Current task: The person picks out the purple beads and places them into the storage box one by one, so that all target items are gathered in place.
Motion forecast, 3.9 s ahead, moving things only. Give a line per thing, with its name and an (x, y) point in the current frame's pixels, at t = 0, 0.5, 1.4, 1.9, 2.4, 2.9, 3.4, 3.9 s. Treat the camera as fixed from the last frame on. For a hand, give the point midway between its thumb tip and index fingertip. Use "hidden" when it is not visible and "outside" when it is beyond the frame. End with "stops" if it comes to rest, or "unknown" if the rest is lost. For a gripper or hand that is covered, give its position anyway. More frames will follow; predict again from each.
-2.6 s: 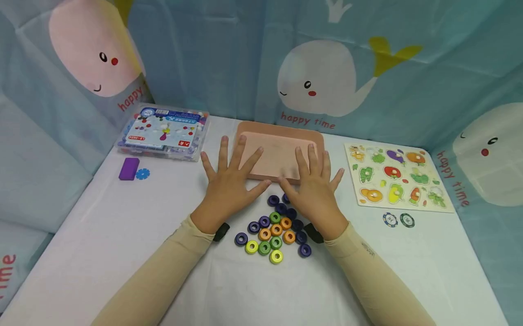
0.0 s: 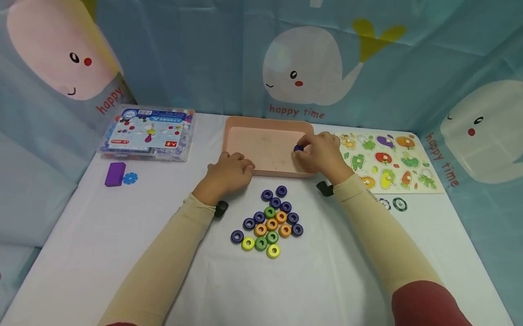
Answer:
purple ring bead: (281, 191) (281, 191) (280, 191) (281, 180) (292, 154) (290, 154) (283, 148) (283, 148)
right hand: (293, 149) (287, 146) (277, 197) (278, 182) (287, 156) (285, 154) (290, 206) (291, 236)

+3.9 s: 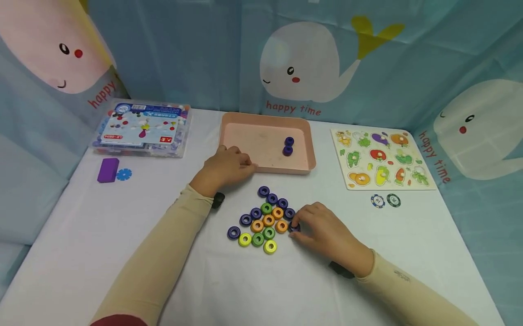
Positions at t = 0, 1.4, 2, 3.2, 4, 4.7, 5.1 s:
purple ring bead: (293, 227) (287, 134) stops
purple ring bead: (289, 214) (289, 214) (289, 214) (288, 147) (281, 137) stops
purple ring bead: (283, 204) (283, 204) (283, 204) (283, 204) (282, 203) (281, 202) (287, 166)
right hand: (288, 233) (286, 172) (284, 221) (283, 151) (278, 199) (277, 208) (284, 172)

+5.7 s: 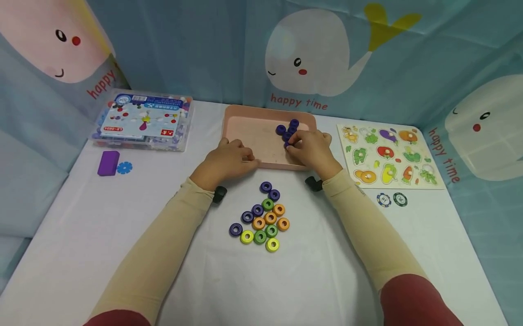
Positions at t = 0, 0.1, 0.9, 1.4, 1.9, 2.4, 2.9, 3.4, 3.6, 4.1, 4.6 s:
purple ring bead: (266, 187) (266, 187) (266, 187) (263, 188) (283, 156) (292, 144) (293, 141) stops
purple ring bead: (274, 195) (274, 195) (274, 195) (274, 195) (274, 195) (274, 195) (274, 195) (272, 195) (273, 195) (277, 188) (296, 156)
right hand: (284, 147) (283, 145) (267, 182) (258, 194) (278, 161) (289, 147) (288, 144) (269, 199) (269, 200) (272, 188) (291, 153)

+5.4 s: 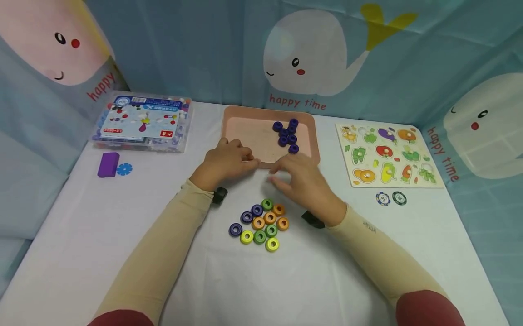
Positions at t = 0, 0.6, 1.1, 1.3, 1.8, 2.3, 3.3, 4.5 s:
purple ring bead: (235, 230) (233, 232) (275, 161) (287, 150) stops
purple ring bead: (257, 210) (257, 210) (257, 210) (257, 210) (257, 210) (257, 210) (277, 167) (295, 144)
right hand: (266, 178) (231, 237) (270, 169) (283, 152) (281, 151) (267, 180) (273, 173) (260, 178)

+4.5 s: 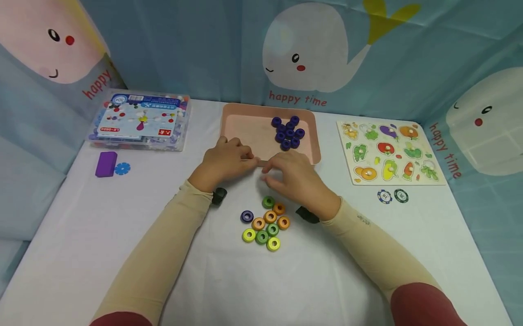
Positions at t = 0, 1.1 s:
right hand: (259, 177) (239, 217)

